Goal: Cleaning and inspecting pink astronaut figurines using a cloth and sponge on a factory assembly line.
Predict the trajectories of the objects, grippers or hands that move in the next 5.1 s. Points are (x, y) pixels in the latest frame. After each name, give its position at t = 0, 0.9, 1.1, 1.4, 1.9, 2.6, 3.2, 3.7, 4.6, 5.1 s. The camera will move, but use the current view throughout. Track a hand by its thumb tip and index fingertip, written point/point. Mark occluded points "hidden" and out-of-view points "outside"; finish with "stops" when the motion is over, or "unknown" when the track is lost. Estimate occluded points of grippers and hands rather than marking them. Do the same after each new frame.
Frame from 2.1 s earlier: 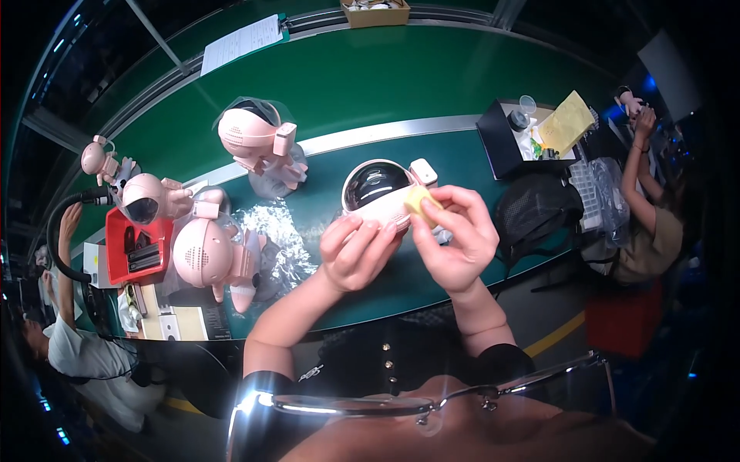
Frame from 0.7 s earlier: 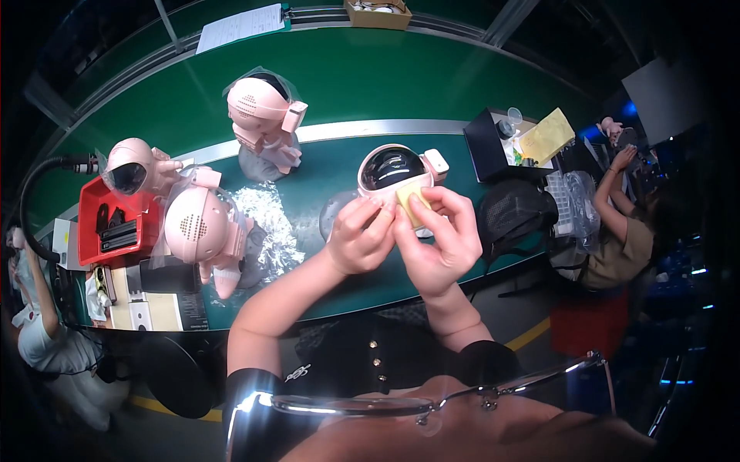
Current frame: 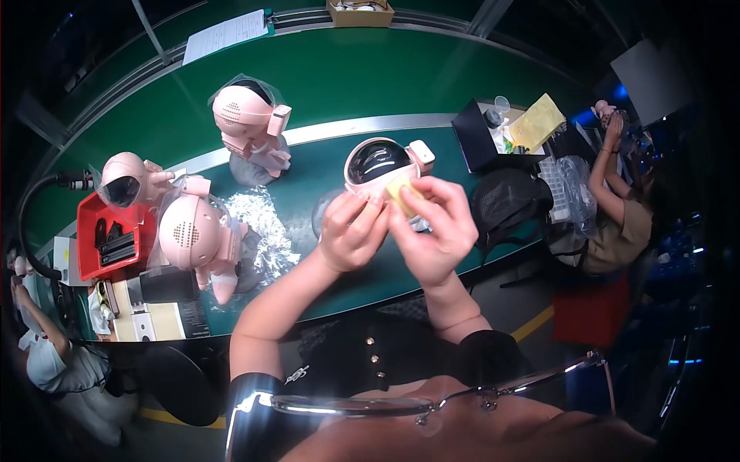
pink astronaut figurine: (377, 182) (377, 190) (381, 191) (370, 189) (371, 193) (367, 193) (373, 197) stops
small yellow sponge: (402, 192) (448, 179) (448, 179) (448, 179) (448, 179) (448, 179) (448, 179) (448, 179) (392, 206) (401, 205)
white cloth: (421, 225) (421, 225) (430, 203) (413, 194) (445, 218) (384, 181) (413, 247) (405, 246) (420, 236) (434, 227)
left hand: (386, 213)/(394, 204) (373, 210)/(379, 204) (376, 211)/(378, 206) (372, 211)/(369, 217) (357, 223)/(352, 226) (374, 209)/(359, 181) (379, 218)/(349, 160) (384, 213)/(361, 180) (385, 205)/(360, 171) (397, 207)/(360, 176)
right hand: (400, 203)/(408, 189) (420, 198)/(432, 194) (423, 208)/(428, 197) (409, 204)/(398, 182) (458, 209)/(453, 200) (387, 209)/(379, 182) (421, 240)/(412, 229) (410, 244)/(417, 236) (395, 224)/(401, 212) (399, 216)/(407, 205)

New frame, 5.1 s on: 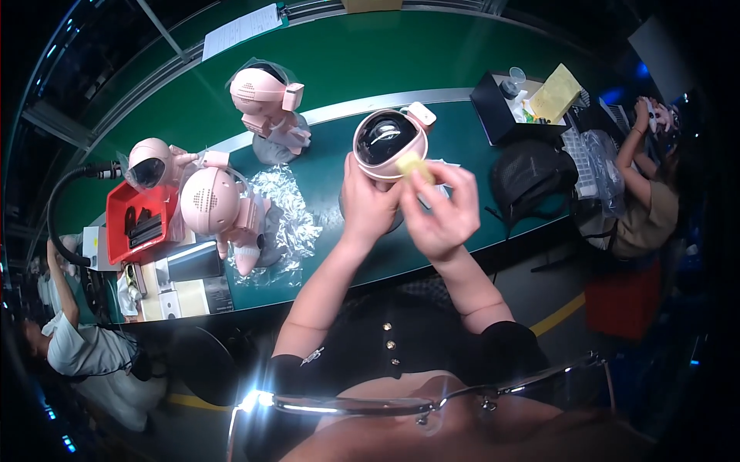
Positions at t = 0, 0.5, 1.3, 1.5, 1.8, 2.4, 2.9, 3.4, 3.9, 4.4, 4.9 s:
small yellow sponge: (414, 169) (427, 155) (419, 152) (460, 130) (463, 150) stops
white cloth: (445, 187) (445, 187) (445, 187) (445, 187) (436, 182) (422, 156) (409, 257) (459, 174) (380, 179) (419, 241) (411, 242)
left hand: (413, 174)/(377, 146) (411, 176)/(374, 141) (407, 174)/(372, 142) (411, 176)/(375, 142) (407, 175)/(370, 140) (397, 173)/(365, 135) (349, 257)/(318, 220) (329, 256)/(320, 243) (332, 257)/(324, 245) (331, 259)/(323, 245) (395, 221)/(364, 181)
right hand: (414, 180)/(418, 167) (418, 176)/(427, 161) (420, 167)/(429, 155) (463, 140)/(467, 134) (434, 182)/(439, 172) (403, 181)/(394, 169) (435, 242)/(423, 234) (470, 162)/(475, 154) (378, 202)/(360, 187) (441, 226)/(442, 189) (376, 178)/(430, 120)

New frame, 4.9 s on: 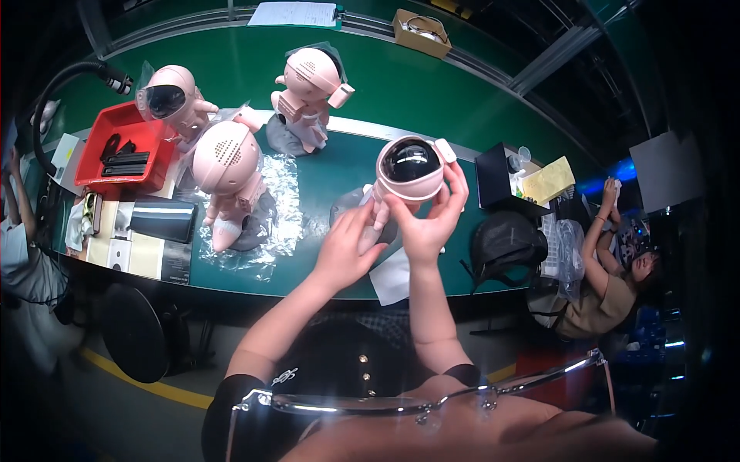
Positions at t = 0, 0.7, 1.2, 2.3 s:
pink astronaut figurine: (397, 192) (397, 196) (407, 193) (403, 63)
left hand: (381, 247)/(368, 200) (383, 250)/(371, 205) (352, 249)/(337, 220) (354, 247)/(338, 214)
right hand: (387, 200)/(453, 167) (415, 221)/(459, 154) (389, 223)/(420, 181) (416, 75)/(440, 71)

